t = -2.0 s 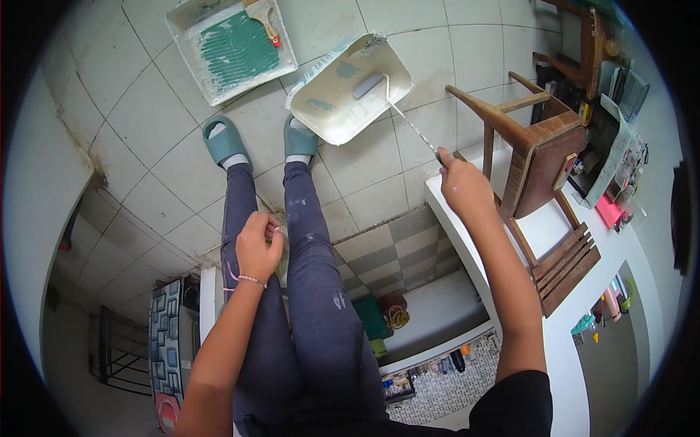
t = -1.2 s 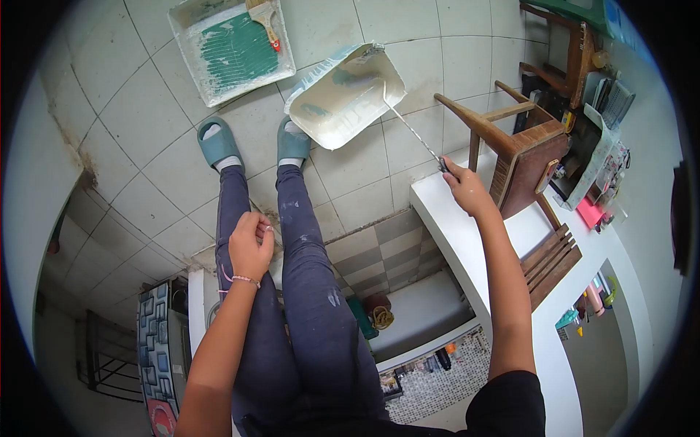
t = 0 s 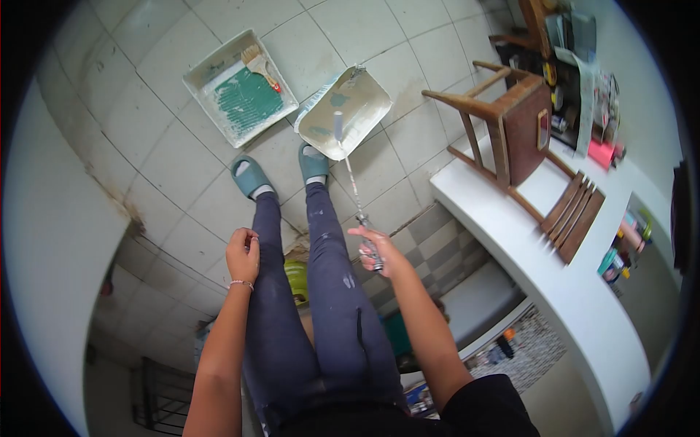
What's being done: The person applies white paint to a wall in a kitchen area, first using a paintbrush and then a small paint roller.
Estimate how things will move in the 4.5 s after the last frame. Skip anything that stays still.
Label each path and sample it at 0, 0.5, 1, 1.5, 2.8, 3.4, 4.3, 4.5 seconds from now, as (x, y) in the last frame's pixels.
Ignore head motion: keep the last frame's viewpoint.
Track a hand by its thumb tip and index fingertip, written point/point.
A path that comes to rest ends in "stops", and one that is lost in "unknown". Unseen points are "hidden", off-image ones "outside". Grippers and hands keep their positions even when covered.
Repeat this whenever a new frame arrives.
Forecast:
small long-handled paint roller: (353, 186) (431, 287) (455, 356) (481, 359) (559, 317) (575, 318) (594, 314) (590, 321)
left hand: (253, 239)/(254, 237) (147, 306)/(149, 305) (421, 345)/(423, 344) (506, 329)/(506, 331) (582, 300)/(584, 300) (608, 294)/(610, 292) (630, 313)/(633, 324) (630, 312)/(633, 323)
right hand: (361, 227)/(356, 233) (414, 334)/(417, 336) (441, 369)/(438, 370) (466, 371)/(466, 371) (549, 324)/(546, 321) (567, 321)/(564, 316) (591, 315)/(590, 314) (591, 318)/(591, 315)

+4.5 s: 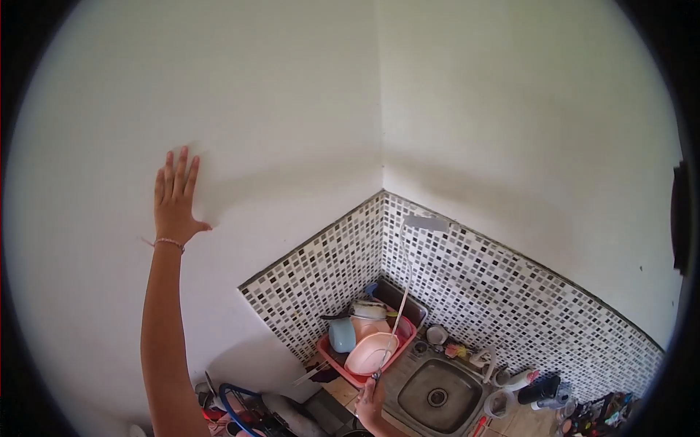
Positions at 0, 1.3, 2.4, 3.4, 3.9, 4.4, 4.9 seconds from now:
small long-handled paint roller: (402, 303) (377, 219) (371, 193) (367, 196) (366, 204) (383, 211) (381, 179)
left hand: (206, 229)/(195, 155) (206, 201)/(208, 172) (206, 201)/(208, 172) (205, 200)/(207, 172) (205, 201)/(207, 174) (224, 240)/(226, 220) (345, 270)/(331, 243)
right hand: (370, 380)/(364, 385) (344, 270)/(338, 277) (335, 245)/(327, 250) (332, 249)/(325, 256) (331, 253)/(323, 262) (347, 266)/(340, 275) (350, 228)/(341, 242)

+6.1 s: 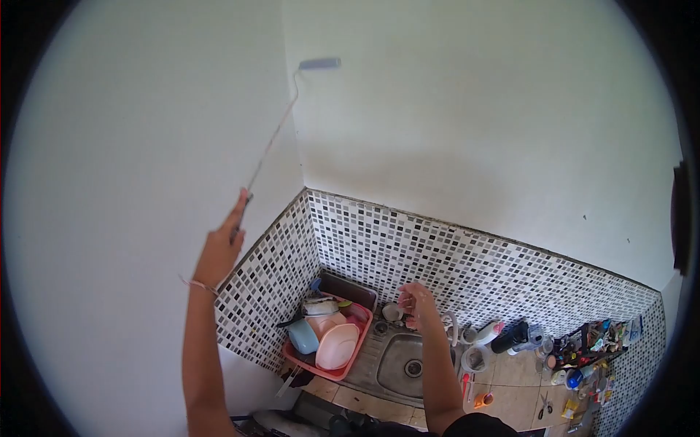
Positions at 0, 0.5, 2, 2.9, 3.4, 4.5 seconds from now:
small long-handled paint roller: (270, 143) (270, 173) (274, 159) (258, 176) (268, 196) (343, 246)
left hand: (241, 240)/(241, 194) (241, 255)/(242, 214) (260, 239)/(253, 204) (235, 249)/(234, 215) (257, 279)/(257, 286) (317, 311)/(322, 326)
right hand: (410, 285)/(401, 290) (414, 298)/(409, 301) (449, 318)/(445, 321) (430, 316)/(425, 319) (407, 344)/(403, 348) (388, 346)/(389, 347)

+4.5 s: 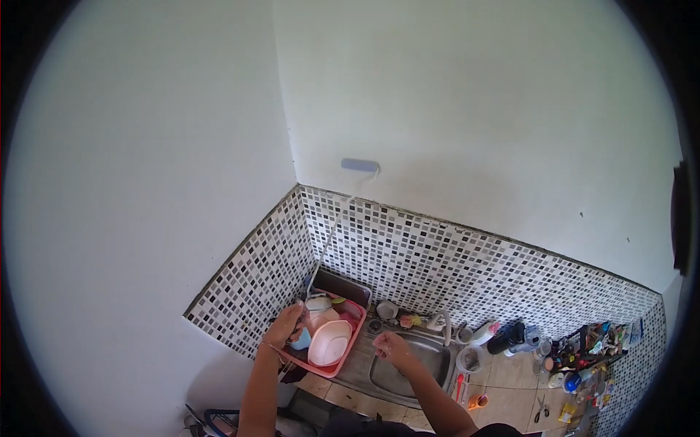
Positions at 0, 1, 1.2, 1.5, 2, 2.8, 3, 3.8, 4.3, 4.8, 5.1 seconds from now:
small long-handled paint roller: (328, 240) (267, 169) (261, 162) (252, 148) (251, 142) (250, 152) (264, 201) (273, 206) (273, 210) (254, 212) (256, 185)
left hand: (301, 303)/(306, 319) (232, 237)/(236, 256) (228, 227)/(234, 246) (219, 216)/(222, 237) (216, 210)/(213, 235) (217, 214)/(213, 239) (237, 260)/(233, 281) (248, 271)/(246, 287) (248, 273)/(245, 291) (225, 259)/(217, 280) (233, 241)/(228, 265)
right hand: (374, 342)/(375, 343) (254, 215)/(261, 196) (247, 190)/(260, 178) (234, 181)/(249, 159) (231, 171)/(249, 155) (232, 173)/(246, 163) (249, 220)/(261, 212) (253, 229)/(265, 218) (254, 233)/(264, 224) (245, 220)/(255, 216) (249, 192)/(255, 190)

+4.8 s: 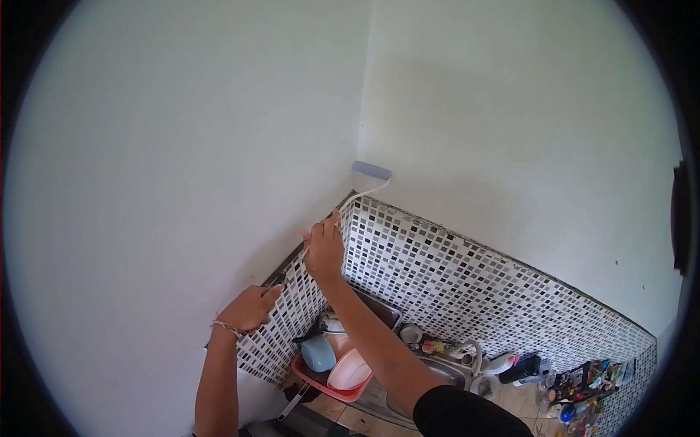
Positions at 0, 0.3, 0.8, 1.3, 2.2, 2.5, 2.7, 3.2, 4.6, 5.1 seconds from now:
small long-handled paint roller: (323, 225) (337, 191) (337, 205) (341, 224) (393, 252) (394, 250) (392, 256) (386, 245) (362, 261) (403, 132)
left hand: (280, 285)/(266, 312) (297, 262)/(286, 294) (294, 276)/(287, 305) (306, 296)/(298, 321) (369, 333)/(369, 354) (376, 329)/(375, 349) (370, 334)/(371, 352) (368, 320)/(366, 343) (327, 327)/(322, 349) (357, 211)/(345, 244)
right hand: (302, 232)/(316, 228) (319, 197)/(328, 196) (316, 210)/(323, 209) (324, 233)/(329, 233) (374, 269)/(382, 266) (378, 268)/(385, 266) (378, 273)/(384, 269) (371, 262)/(376, 260) (347, 268)/(353, 268) (382, 131)/(390, 136)

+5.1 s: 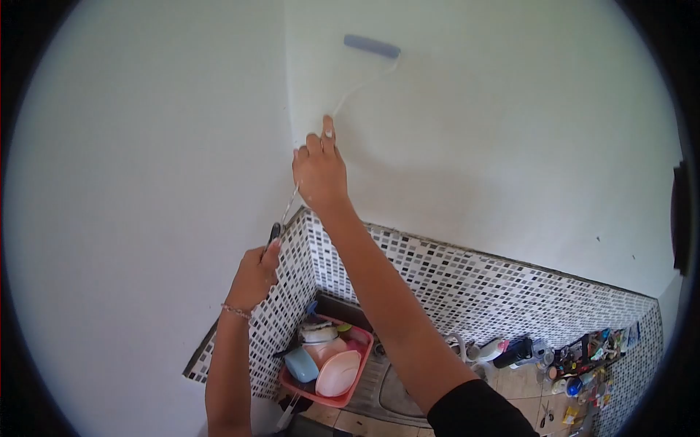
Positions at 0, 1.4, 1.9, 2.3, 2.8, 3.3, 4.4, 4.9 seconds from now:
small long-handled paint roller: (315, 151) (499, 188) (505, 138) (522, 147) (473, 125) (473, 84) (473, 66) (447, 115)
left hand: (277, 241)/(274, 273) (477, 314)/(467, 340) (492, 303)/(494, 257) (563, 344)/(518, 321) (489, 301)/(446, 300) (493, 234)/(447, 253) (512, 192)/(476, 211) (463, 276)/(423, 280)
right hand: (295, 154)/(306, 156) (459, 189)/(486, 176) (463, 91)/(476, 103) (470, 72)/(472, 103) (432, 76)/(437, 105) (433, 36)/(437, 64) (430, 19)/(437, 45) (412, 72)/(415, 97)

